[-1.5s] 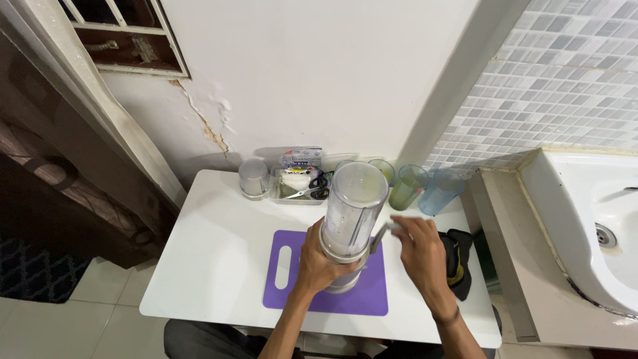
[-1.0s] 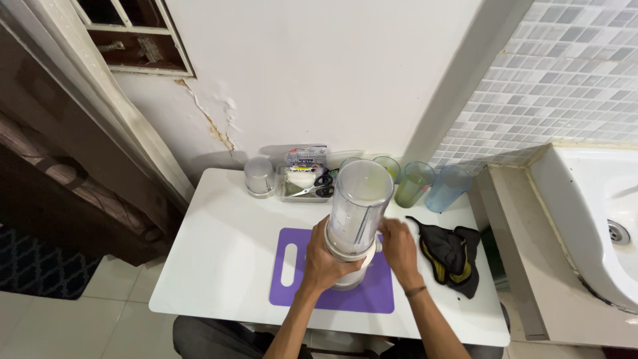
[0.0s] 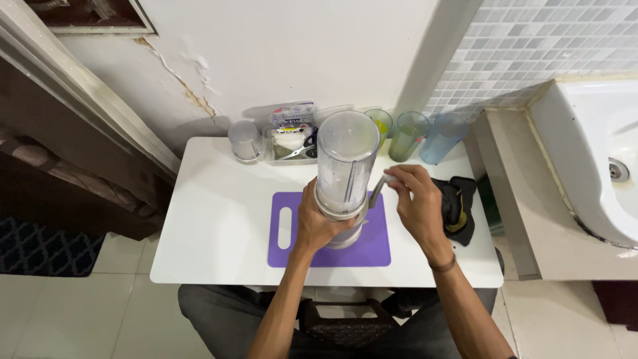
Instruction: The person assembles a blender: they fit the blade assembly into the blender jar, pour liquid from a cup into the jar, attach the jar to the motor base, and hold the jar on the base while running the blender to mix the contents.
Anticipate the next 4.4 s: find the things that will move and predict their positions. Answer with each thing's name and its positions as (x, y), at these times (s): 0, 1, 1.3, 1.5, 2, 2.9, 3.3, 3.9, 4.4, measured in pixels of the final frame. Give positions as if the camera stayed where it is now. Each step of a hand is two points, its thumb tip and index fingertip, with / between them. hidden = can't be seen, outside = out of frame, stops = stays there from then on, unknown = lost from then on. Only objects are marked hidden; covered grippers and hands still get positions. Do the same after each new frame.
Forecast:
grey blender crank handle: (380, 186) (374, 225) (382, 217) (381, 193) (373, 192) (381, 213) (376, 180) (372, 210) (381, 219)
right hand: (392, 182)/(388, 171) (380, 248)/(376, 240) (398, 230)/(392, 222) (395, 190)/(387, 179) (378, 166)/(375, 161) (398, 225)/(392, 214) (385, 164)/(383, 151) (375, 222)/(372, 213) (398, 236)/(394, 223)

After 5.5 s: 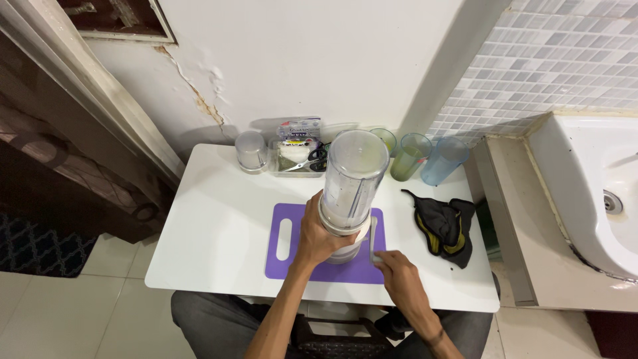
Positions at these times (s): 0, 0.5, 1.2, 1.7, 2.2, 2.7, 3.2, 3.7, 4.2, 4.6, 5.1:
grey blender crank handle: (373, 240) (382, 214) (374, 225) (380, 241) (376, 203) (372, 232) (383, 228) (375, 212) (373, 242) (384, 219) (374, 215)
right hand: (378, 265)/(376, 254) (400, 216)/(397, 204) (376, 229)/(372, 225) (396, 264)/(392, 251) (386, 181)/(385, 170) (378, 251)/(374, 239) (397, 239)/(392, 227) (382, 188)/(377, 184) (379, 268)/(376, 258) (399, 223)/(394, 212) (376, 202)/(374, 199)

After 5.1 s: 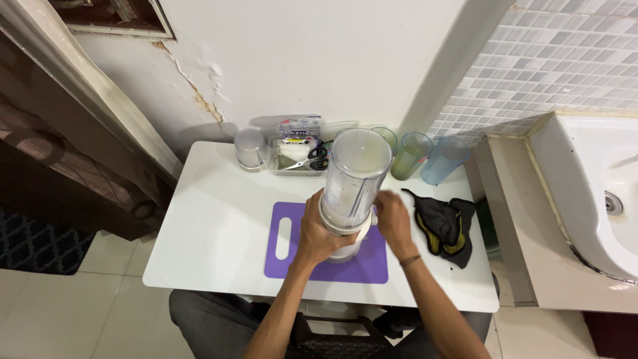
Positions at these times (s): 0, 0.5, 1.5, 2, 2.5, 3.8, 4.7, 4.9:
grey blender crank handle: (375, 214) (376, 243) (374, 224) (381, 236) (376, 205) (377, 201) (381, 238) (383, 214)
right hand: (377, 201)/(375, 199) (385, 270)/(379, 260) (375, 231)/(372, 224) (398, 255)/(392, 241) (386, 182)/(382, 176) (388, 182)/(385, 172) (400, 259)/(390, 247) (399, 214)/(393, 201)

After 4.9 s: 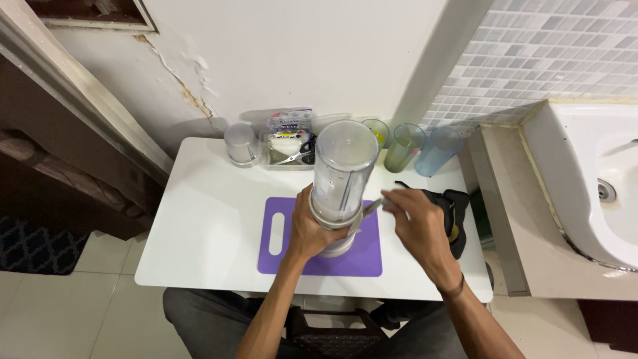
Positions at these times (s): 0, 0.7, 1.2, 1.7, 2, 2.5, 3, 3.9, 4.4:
grey blender crank handle: (374, 206) (365, 219) (374, 222) (367, 204) (365, 219) (373, 230) (367, 198) (375, 218) (367, 205)
right hand: (390, 207)/(384, 193) (370, 236)/(363, 230) (393, 235)/(385, 224) (372, 178)/(366, 171) (369, 231)/(363, 225) (389, 248)/(381, 239) (377, 175)/(373, 167) (389, 224)/(385, 212) (372, 191)/(364, 184)

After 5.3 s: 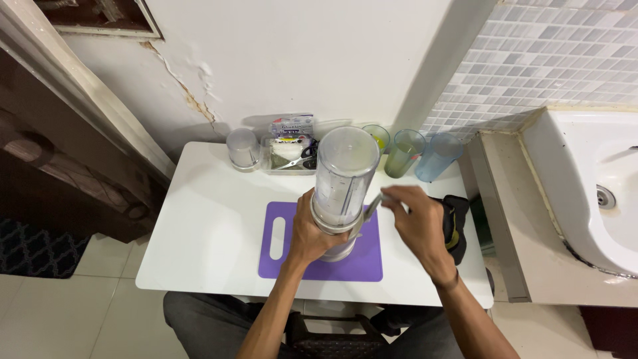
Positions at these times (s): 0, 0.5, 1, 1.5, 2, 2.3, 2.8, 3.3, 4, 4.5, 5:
grey blender crank handle: (374, 204) (367, 215) (373, 240) (369, 199) (366, 230) (373, 240) (369, 199) (365, 228) (372, 198) (366, 222) (377, 225)
right hand: (387, 201)/(385, 190) (363, 214)/(365, 205) (384, 262)/(379, 252) (379, 178)/(377, 167) (370, 251)/(367, 242) (387, 263)/(381, 253) (380, 179)/(377, 168) (370, 248)/(366, 238) (384, 187)/(382, 176) (371, 236)/(366, 230) (390, 235)/(386, 224)

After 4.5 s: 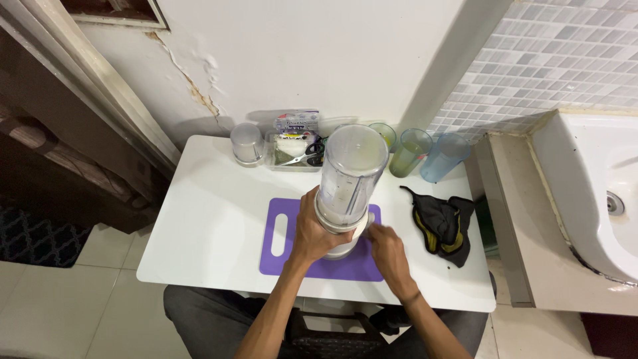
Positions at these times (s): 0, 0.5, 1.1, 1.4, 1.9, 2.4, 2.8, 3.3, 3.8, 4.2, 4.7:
grey blender crank handle: (370, 221) (381, 226) (370, 213) (369, 235) (381, 212) (371, 212) (371, 238) (379, 201) (371, 218) (377, 241) (373, 199)
right hand: (375, 235)/(369, 229) (395, 236)/(391, 225) (371, 206)/(366, 193) (377, 259)/(371, 251) (394, 214)/(390, 202) (375, 200)/(367, 186) (376, 264)/(373, 255) (394, 196)/(391, 183) (373, 226)/(367, 219) (389, 267)/(383, 254) (384, 176)/(381, 166)

